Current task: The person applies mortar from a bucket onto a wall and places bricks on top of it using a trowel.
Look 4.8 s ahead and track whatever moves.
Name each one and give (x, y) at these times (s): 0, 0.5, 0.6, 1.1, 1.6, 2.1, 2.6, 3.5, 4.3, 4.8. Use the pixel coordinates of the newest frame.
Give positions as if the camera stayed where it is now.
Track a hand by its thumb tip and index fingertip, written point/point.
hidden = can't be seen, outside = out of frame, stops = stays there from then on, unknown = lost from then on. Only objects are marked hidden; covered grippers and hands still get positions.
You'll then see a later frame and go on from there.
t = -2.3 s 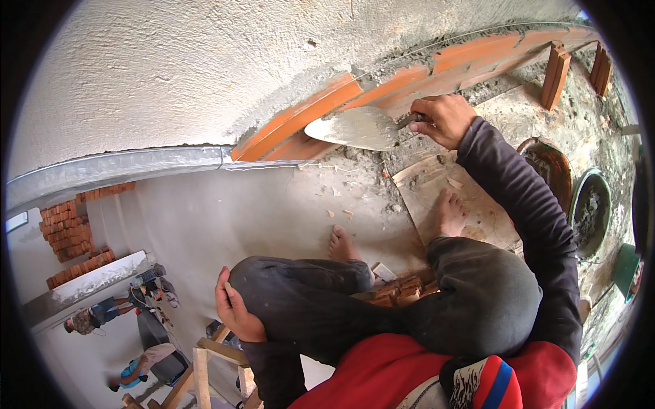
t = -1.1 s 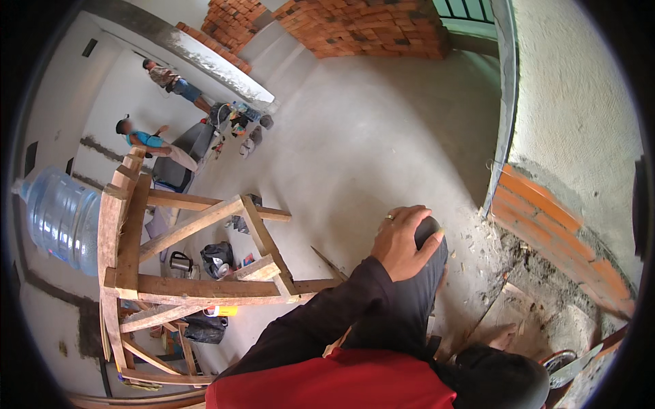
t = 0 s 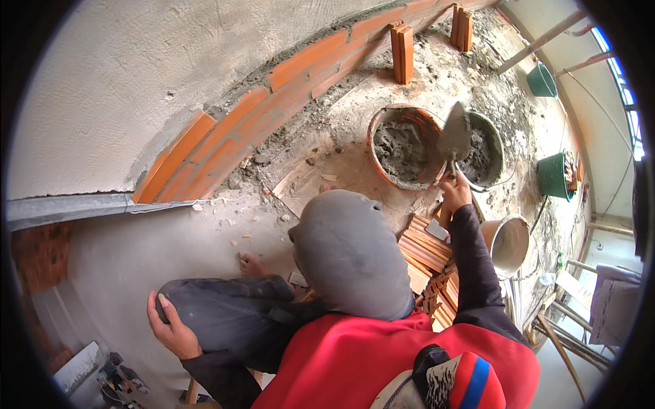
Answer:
pointed steel trowel with wooden handle: (454, 143) (421, 193) (420, 198) (458, 174) (456, 168) (454, 162) (452, 155) (436, 190) (416, 161) (426, 186)
right hand: (441, 182)/(445, 177) (417, 234)/(425, 223) (418, 238)/(424, 230) (452, 219)/(457, 209) (393, 101)/(395, 95) (391, 98)/(390, 96) (473, 172)/(479, 170) (436, 222)/(441, 218) (438, 159)/(444, 158) (436, 219)/(438, 208)

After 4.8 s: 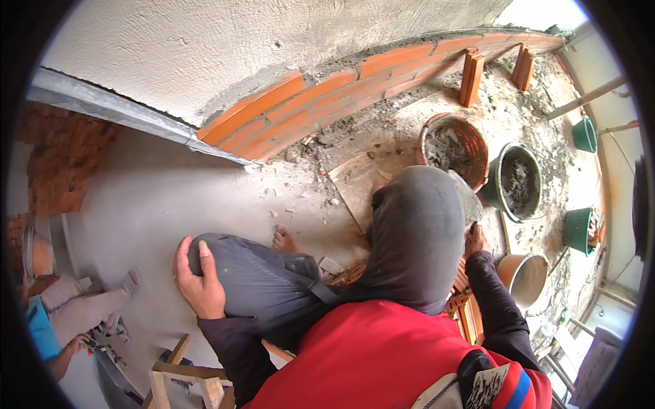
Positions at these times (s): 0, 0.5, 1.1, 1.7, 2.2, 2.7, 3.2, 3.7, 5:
pointed steel trowel with wooden handle: (468, 204) (502, 163) (352, 185) (341, 186) (343, 188) (342, 183) (340, 187) (397, 149) (399, 89)
left hand: (202, 248)/(189, 239) (213, 142)/(252, 141) (214, 126)/(260, 114) (210, 128)/(257, 114) (210, 129)/(256, 115) (202, 130)/(254, 114) (202, 132)/(253, 115) (212, 131)/(258, 114) (385, 198)/(381, 183)
right hand: (471, 238)/(475, 228) (498, 203)/(502, 193) (330, 154)/(316, 156) (315, 159)/(306, 160) (315, 160)/(306, 161) (313, 156)/(306, 157) (310, 159)/(305, 158) (338, 132)/(339, 124) (408, 123)/(411, 117)

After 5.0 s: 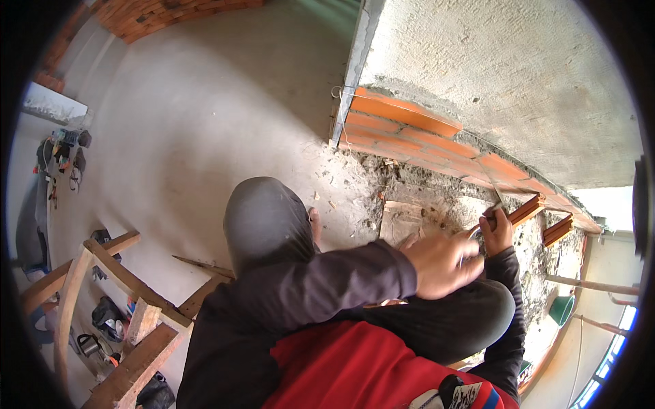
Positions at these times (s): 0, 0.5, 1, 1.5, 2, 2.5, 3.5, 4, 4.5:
pointed steel trowel with wooden handle: (495, 192) (386, 145) (419, 154) (448, 158) (490, 205) (495, 279) hidden hidden (519, 307)
left hand: (470, 267)/(466, 253) (371, 259)/(367, 227) (377, 257)/(375, 224) (374, 254)/(372, 221) (278, 188)/(273, 163) (295, 180)/(287, 164) (330, 190)/(319, 169) (336, 191)/(323, 168) (313, 186)/(310, 168)
right hand: (483, 219)/(487, 216) (399, 184)/(406, 181) (428, 190)/(432, 190) (458, 193)/(460, 190) (488, 246)/(491, 245) (492, 310)/(494, 309) (515, 297)/(497, 270) (484, 299)/(483, 276) (511, 294)/(495, 265)

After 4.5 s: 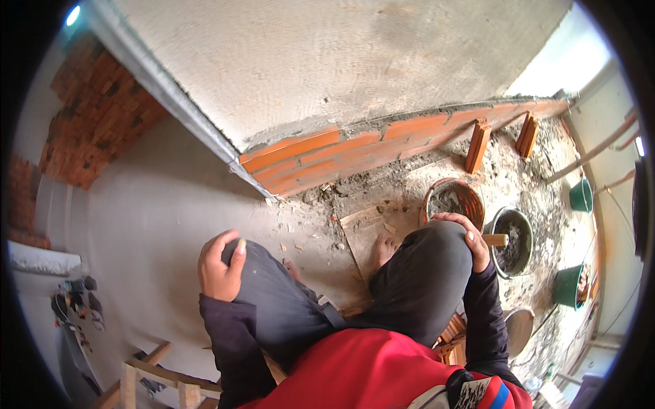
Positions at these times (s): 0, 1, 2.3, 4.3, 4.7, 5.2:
pointed steel trowel with wooden handle: (493, 240) (479, 216) (461, 263) (376, 164) (371, 165) (376, 163)
left hand: (240, 247)/(234, 236) (224, 242)/(218, 229) (223, 242)/(220, 230) (218, 248)/(213, 236) (221, 247)/(214, 235) (224, 245)/(215, 234)
right hand: (470, 235)/(444, 218) (498, 241)/(499, 241) (461, 297)/(466, 286) (398, 189)/(402, 197) (392, 189)/(395, 197) (398, 189)/(399, 200)

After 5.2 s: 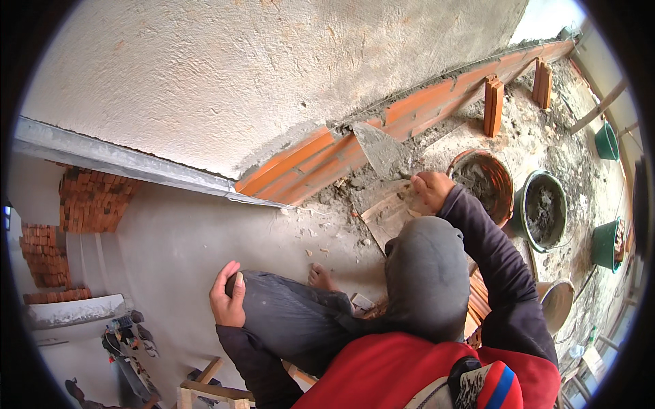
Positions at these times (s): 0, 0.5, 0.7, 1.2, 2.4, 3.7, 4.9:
pointed steel trowel with wooden handle: (384, 153) (386, 151) (380, 150) (487, 165) (484, 210) (462, 160) (423, 127)
right hand: (412, 178)/(417, 188) (413, 181)/(419, 187) (406, 176)/(412, 183) (504, 199)/(508, 198) (508, 226)/(506, 220) (478, 212)/(472, 209) (461, 123)/(463, 121)

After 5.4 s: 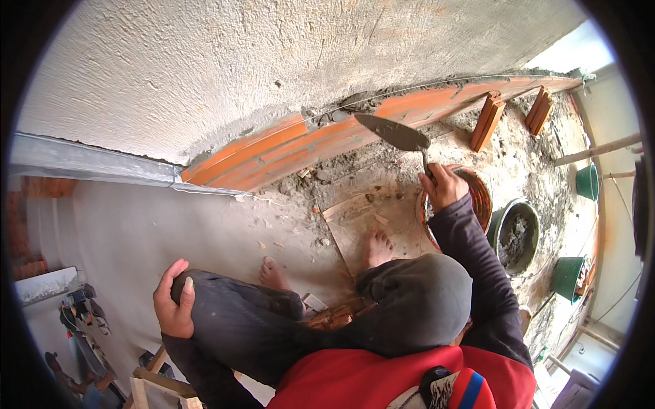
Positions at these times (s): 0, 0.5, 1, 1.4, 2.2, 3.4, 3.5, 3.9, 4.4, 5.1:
pointed steel trowel with wooden handle: (403, 137) (408, 141) (385, 142) (382, 141) (366, 151) (389, 143) (390, 141) (396, 152) (374, 148) (424, 132)
right hand: (423, 177)/(432, 170) (431, 171)/(433, 176) (415, 166)/(421, 191) (408, 168)/(416, 176) (392, 185)/(399, 188) (422, 172)/(434, 173) (421, 171)/(434, 173) (427, 177)/(438, 182) (406, 172)/(415, 187) (443, 158)/(453, 162)

